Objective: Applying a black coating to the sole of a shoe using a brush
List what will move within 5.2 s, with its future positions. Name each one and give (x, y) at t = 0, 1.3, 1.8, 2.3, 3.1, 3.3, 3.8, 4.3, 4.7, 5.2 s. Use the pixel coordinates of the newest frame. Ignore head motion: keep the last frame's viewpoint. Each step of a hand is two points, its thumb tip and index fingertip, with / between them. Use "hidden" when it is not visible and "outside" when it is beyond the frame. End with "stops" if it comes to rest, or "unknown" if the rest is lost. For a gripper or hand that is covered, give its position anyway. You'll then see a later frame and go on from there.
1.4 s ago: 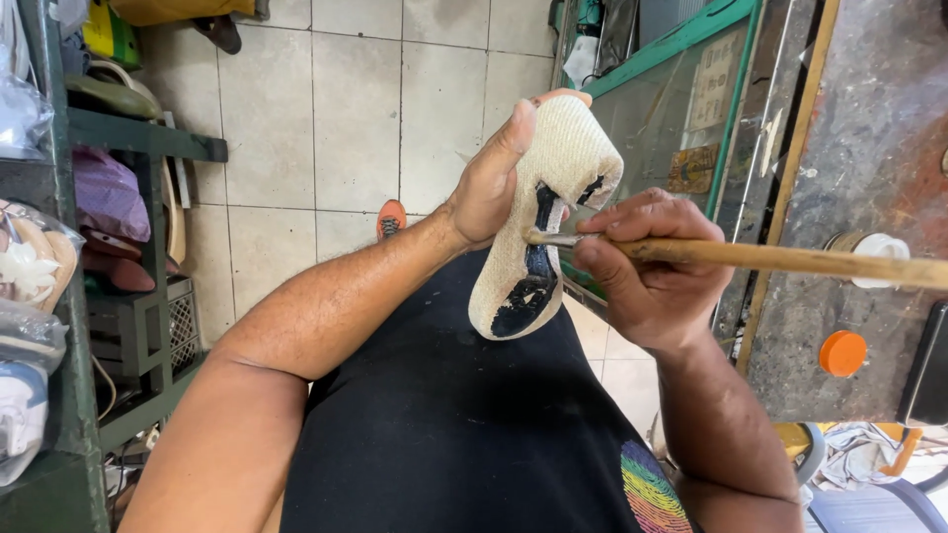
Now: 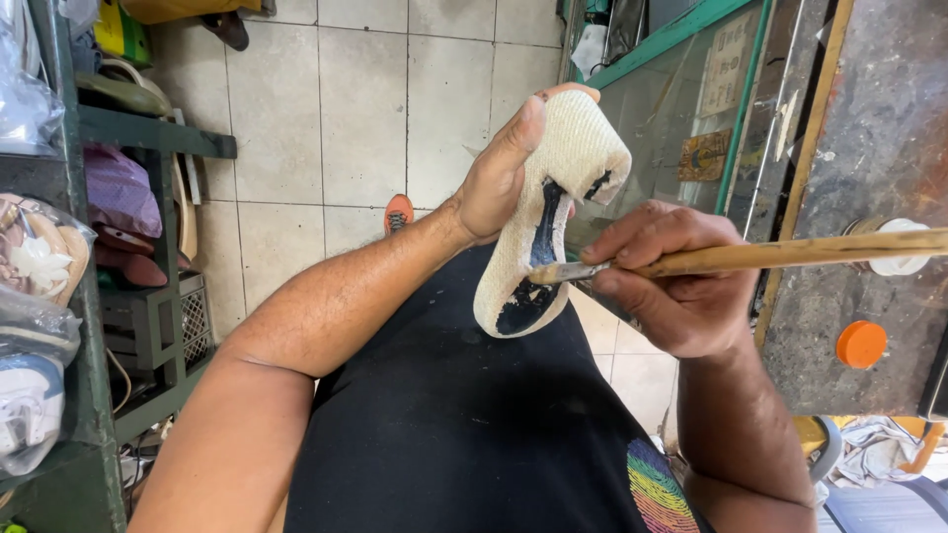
left hand: (531, 100)/(597, 99) (505, 102)/(557, 152) (501, 105)/(555, 153) (497, 113)/(546, 154) (500, 101)/(549, 133) (497, 91)/(548, 124) (498, 93)/(553, 98) (494, 108)/(544, 116) (491, 107)/(530, 97) (493, 109)/(537, 98)
right hand: (596, 280)/(622, 268) (519, 299)/(535, 310) (548, 239)/(565, 257) (510, 320)/(531, 327) (518, 252)/(549, 236) (564, 205)/(589, 207) (533, 199)/(561, 217) (529, 193)/(547, 216) (539, 219)/(562, 230) (556, 213)/(580, 230)

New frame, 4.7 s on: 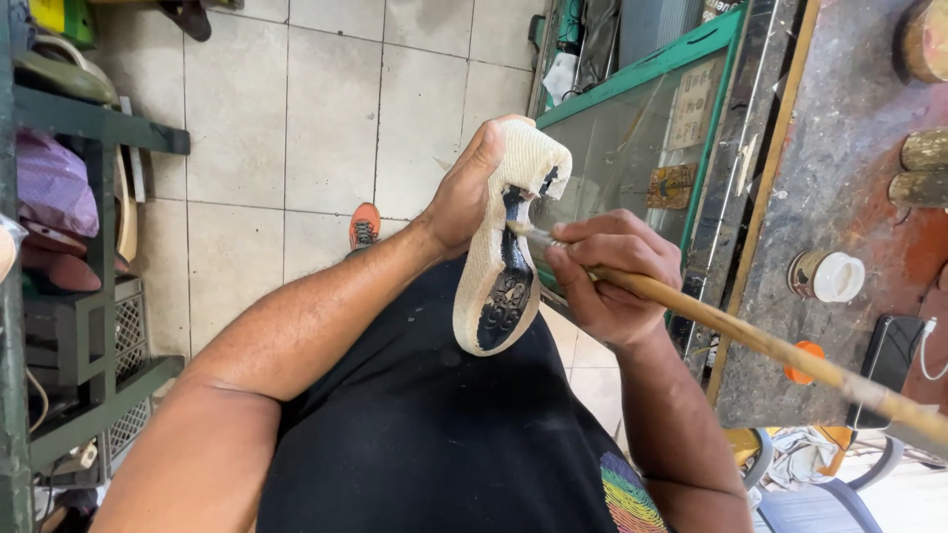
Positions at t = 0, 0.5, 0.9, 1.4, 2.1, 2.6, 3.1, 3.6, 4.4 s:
left hand: (492, 129)/(527, 122) (495, 132)/(535, 124) (501, 126)/(550, 112) (507, 130)/(558, 121) (481, 141)/(512, 200) (473, 143)/(505, 198) (472, 137)/(525, 179) (468, 116)/(521, 146) (419, 76)/(471, 77)
right hand: (544, 241)/(567, 254) (558, 236)/(581, 253) (564, 279)/(592, 293) (547, 318)/(568, 328) (497, 322)/(513, 333) (510, 351)/(526, 358) (505, 315)/(529, 308) (512, 230)/(532, 237) (476, 181)/(492, 208)

